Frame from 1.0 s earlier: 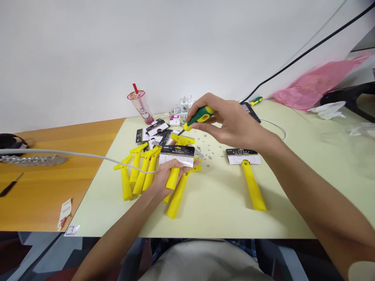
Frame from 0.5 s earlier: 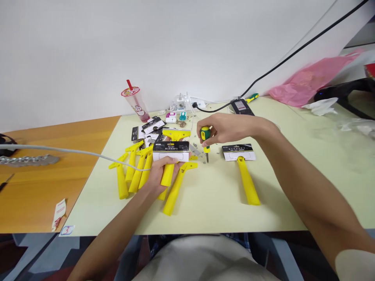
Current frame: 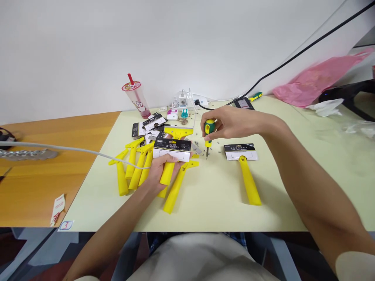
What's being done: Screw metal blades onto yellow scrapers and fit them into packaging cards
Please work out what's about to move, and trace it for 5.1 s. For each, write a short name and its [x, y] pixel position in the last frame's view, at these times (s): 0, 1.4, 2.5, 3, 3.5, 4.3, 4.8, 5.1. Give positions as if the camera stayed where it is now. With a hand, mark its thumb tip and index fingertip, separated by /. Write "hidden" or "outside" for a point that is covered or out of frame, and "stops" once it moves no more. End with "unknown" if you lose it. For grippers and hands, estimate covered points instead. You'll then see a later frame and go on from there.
green and yellow screwdriver: [209, 130] [215, 103] [213, 106] [207, 113] [201, 116] stops
right hand: [204, 140]/[205, 134] [205, 113]/[204, 106] [203, 116]/[206, 108] [196, 121]/[198, 113] [194, 126]/[189, 117] [196, 126]/[188, 118] [192, 127]/[191, 115] [192, 128]/[189, 120]

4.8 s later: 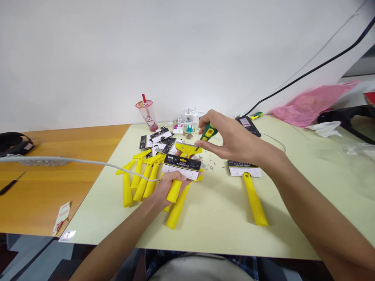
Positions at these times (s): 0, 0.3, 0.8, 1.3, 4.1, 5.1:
green and yellow screwdriver: [207, 134] [206, 135] [208, 135] [205, 136] [221, 160] [215, 139]
left hand: [186, 177]/[188, 151] [186, 177]/[187, 150] [184, 175]/[185, 148] [185, 176]/[184, 148] [187, 174]/[187, 156] [186, 160]/[189, 172]
right hand: [199, 143]/[199, 133] [199, 144]/[196, 137] [201, 141]/[203, 137] [198, 146]/[195, 136] [190, 174]/[192, 165] [195, 147]/[194, 150]

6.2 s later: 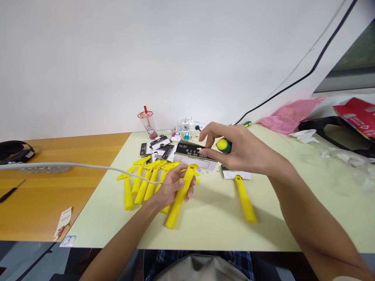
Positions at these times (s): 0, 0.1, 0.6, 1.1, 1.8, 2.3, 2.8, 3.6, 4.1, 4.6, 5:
green and yellow screwdriver: [224, 145] [221, 143] [222, 144] [218, 146] [223, 148] [289, 162] [279, 159] [228, 141] [211, 134] [205, 153] [202, 156]
yellow scraper with packaging card: [190, 170] [193, 166] [190, 176] [183, 171] [197, 175] [257, 205] [262, 184] [271, 177] stops
yellow scraper handle: [128, 189] [128, 189] [128, 189] [128, 189] [128, 189] [128, 189] [128, 189] [131, 186] [135, 154] [167, 157] [164, 161]
left hand: [183, 178]/[192, 171] [188, 175]/[191, 162] [188, 174]/[192, 177] [180, 171]/[183, 182] [187, 167]/[215, 173] [258, 195]/[267, 197] [307, 271]/[294, 225] [132, 179]/[129, 175] [137, 152]/[132, 142] [166, 153]/[167, 145] [162, 157]/[162, 147]
right hand: [203, 150]/[200, 145] [202, 147]/[199, 143] [200, 156]/[193, 141] [200, 162]/[201, 155] [208, 160]/[218, 156] [266, 176]/[260, 168] [264, 170]/[266, 165] [217, 148]/[218, 147] [206, 142]/[205, 141] [205, 161]/[202, 159] [202, 166]/[200, 164]

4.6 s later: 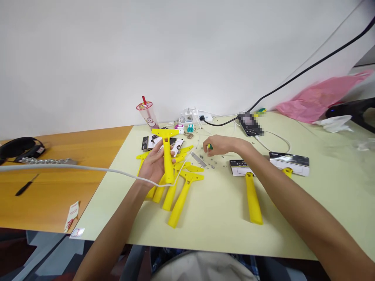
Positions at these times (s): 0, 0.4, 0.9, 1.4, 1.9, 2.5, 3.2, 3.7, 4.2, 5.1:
green and yellow screwdriver: [210, 147] [207, 150] [199, 144] [191, 146] [192, 150] [185, 141] [183, 144] [199, 109] [227, 106] [231, 104]
yellow scraper handle: [168, 153] [165, 157] [162, 157] [161, 157] [161, 156] [161, 157] [162, 157] [160, 156] [175, 135] [172, 120]
metal scraper blade: [199, 160] [199, 160] [199, 160] [199, 160] [199, 160] hidden hidden [181, 115] [203, 117] [195, 115]
yellow plastic clamp plate: hidden hidden hidden hidden hidden hidden hidden [180, 114] [200, 121] [193, 118]
left hand: [166, 149]/[167, 140] [162, 153]/[162, 141] [159, 152]/[159, 142] [158, 152]/[158, 143] [158, 152]/[158, 142] [158, 152]/[159, 143] [158, 152]/[160, 142] [158, 151]/[159, 145] [197, 124]/[195, 126] [201, 120]/[190, 114]
right hand: [210, 156]/[207, 154] [206, 161]/[204, 159] [195, 149]/[194, 149] [188, 154]/[198, 156] [193, 159]/[194, 154] [185, 145]/[183, 145] [185, 151]/[181, 147] [180, 114]/[185, 117] [192, 116]/[215, 118] [205, 99]/[203, 104]

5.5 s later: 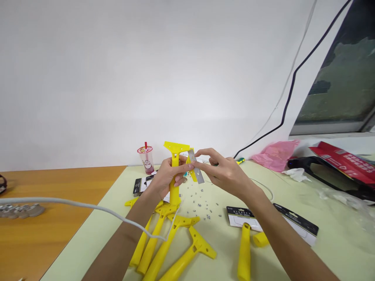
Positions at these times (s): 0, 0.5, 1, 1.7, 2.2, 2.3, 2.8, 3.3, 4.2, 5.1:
green and yellow screwdriver: [213, 162] [213, 166] [213, 170] [221, 163] [227, 158] [223, 160] [218, 164] [217, 163] stops
yellow scraper handle: [175, 169] [176, 170] [173, 168] [167, 162] [174, 169] [177, 172] [177, 180] stops
metal scraper blade: [196, 166] [197, 167] [196, 167] [196, 161] [212, 144] [205, 149] [201, 161] [200, 164] [194, 158] [193, 157]
yellow plastic clamp plate: [192, 167] [192, 168] [190, 167] [191, 159] [204, 149] [199, 153] [195, 164] [195, 166] [192, 164] [191, 163]
left hand: [196, 166]/[189, 164] [199, 169]/[193, 166] [194, 159]/[190, 157] [182, 151]/[176, 152] [187, 156]/[187, 159] [191, 160]/[191, 163] [200, 170]/[198, 175] [199, 170]/[193, 179] [199, 168]/[195, 173] [198, 169]/[195, 171]
right hand: [212, 163]/[193, 163] [214, 164]/[197, 165] [207, 165]/[193, 165] [205, 160]/[195, 158] [204, 153]/[207, 151] [200, 156]/[202, 156] [197, 167]/[196, 164] [194, 166]/[200, 169] [191, 161]/[197, 169] [193, 161]/[195, 164]

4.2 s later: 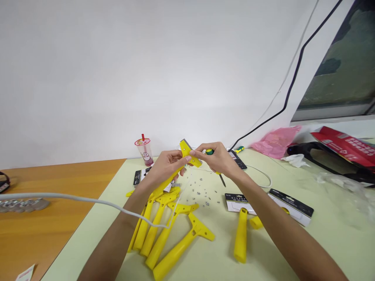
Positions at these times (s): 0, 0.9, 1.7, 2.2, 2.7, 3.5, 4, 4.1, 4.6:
green and yellow screwdriver: [210, 154] [212, 153] [207, 165] [211, 176] [210, 174] [224, 151] [227, 143] [228, 142] [222, 145]
yellow scraper handle: [175, 170] [174, 170] [172, 161] [177, 164] [177, 165] [183, 177] [187, 183] [187, 181] [188, 179]
metal scraper blade: [191, 148] [189, 147] [181, 137] [188, 142] [189, 143] [196, 159] [202, 164] [199, 161] hidden
yellow plastic clamp plate: [189, 154] [188, 153] [180, 142] [186, 146] [187, 147] [193, 161] [199, 167] [197, 164] [196, 160]
left hand: [196, 158]/[192, 163] [194, 159]/[192, 161] [185, 146]/[183, 149] [191, 151]/[191, 152] [192, 151]/[191, 153] [199, 163]/[197, 166] [204, 169]/[200, 173] [201, 166]/[199, 169] [195, 161]/[202, 159]
right hand: [187, 151]/[194, 159] [190, 152]/[192, 155] [204, 166]/[200, 162] [210, 183]/[207, 178] [208, 181]/[206, 176] [215, 157]/[219, 151] [218, 147]/[220, 140] [218, 147]/[220, 140] [212, 148]/[216, 142]

